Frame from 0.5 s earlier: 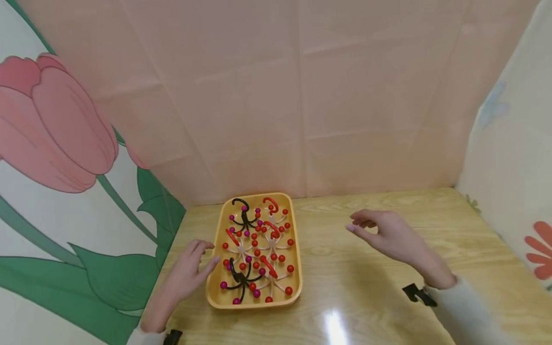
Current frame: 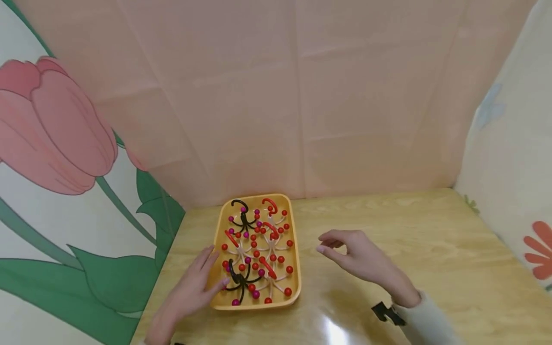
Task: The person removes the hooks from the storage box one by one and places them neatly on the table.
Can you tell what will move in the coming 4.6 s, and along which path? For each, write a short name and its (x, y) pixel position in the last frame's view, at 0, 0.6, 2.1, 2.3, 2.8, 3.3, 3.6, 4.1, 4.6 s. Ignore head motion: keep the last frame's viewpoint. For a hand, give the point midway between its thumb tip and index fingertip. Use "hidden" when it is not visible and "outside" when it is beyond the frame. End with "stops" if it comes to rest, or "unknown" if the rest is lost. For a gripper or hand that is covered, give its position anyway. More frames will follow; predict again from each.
white multi-arm hook with red top and red balls: (271, 277) (271, 277) (267, 275) (265, 275) (265, 271) (265, 260) (275, 245) (306, 221) (327, 215)
left hand: (234, 264) (235, 280) stops
right hand: (327, 247) (294, 275) (280, 268) (278, 268) (280, 261) (282, 247) (296, 229) (328, 207) (350, 202)

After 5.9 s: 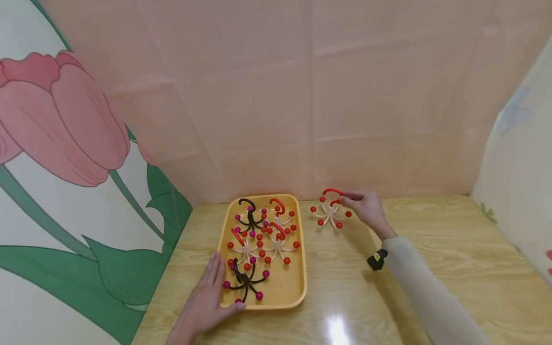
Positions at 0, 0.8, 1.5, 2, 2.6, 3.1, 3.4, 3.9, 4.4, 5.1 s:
right hand: (351, 196) (347, 197) (337, 189) (293, 218) (247, 252) (248, 277) (251, 279) (252, 278) (248, 271) (248, 260)

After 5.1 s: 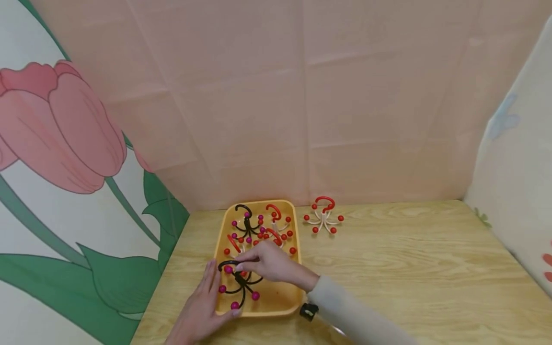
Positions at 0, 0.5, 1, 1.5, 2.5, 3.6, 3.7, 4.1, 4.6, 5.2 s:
black multi-arm hook with magenta balls: (241, 281) (250, 264) (273, 249) (314, 228) (355, 213) (362, 212) (362, 212) (357, 212) stops
right hand: (244, 266) (257, 248) (287, 232) (332, 213) (381, 196) (385, 196) (384, 197) (378, 198) (379, 198) (365, 191)

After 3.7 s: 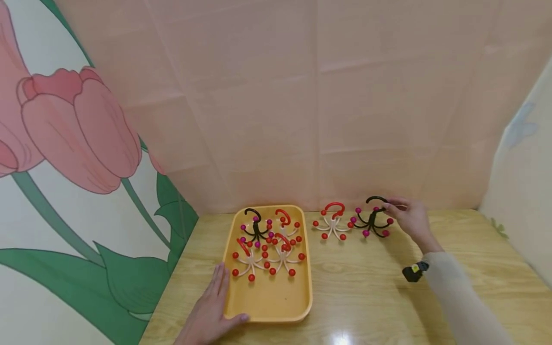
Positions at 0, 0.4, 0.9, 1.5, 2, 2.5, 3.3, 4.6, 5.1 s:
right hand: (395, 203) (389, 205) (389, 205) (376, 197) (334, 214) (301, 235) (294, 244) (295, 241) (304, 230)

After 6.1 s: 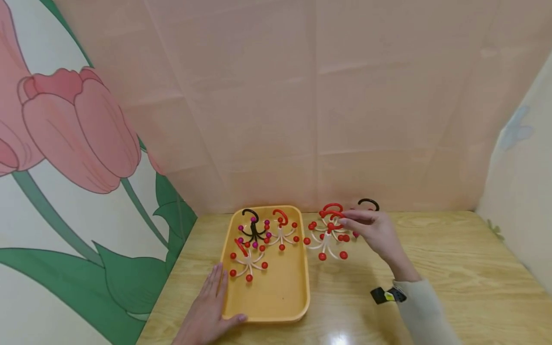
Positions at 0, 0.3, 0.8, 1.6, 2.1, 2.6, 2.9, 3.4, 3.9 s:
white multi-arm hook with red top and red balls: (327, 236) (334, 240) (336, 247) stops
right hand: (351, 219) (358, 222) (358, 229) (352, 228) (351, 231) (348, 223) (327, 223) (269, 238) (251, 248)

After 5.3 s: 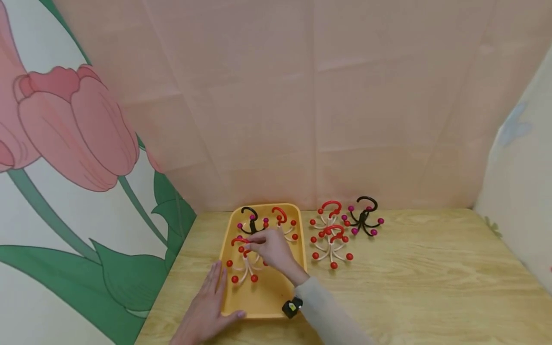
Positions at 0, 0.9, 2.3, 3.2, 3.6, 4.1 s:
white multi-arm hook with red top and red balls: (246, 260) (261, 250) (361, 235) (374, 240) (369, 239) (367, 239)
right hand: (255, 243) (274, 231) (388, 214) (400, 222) (396, 223) (393, 223)

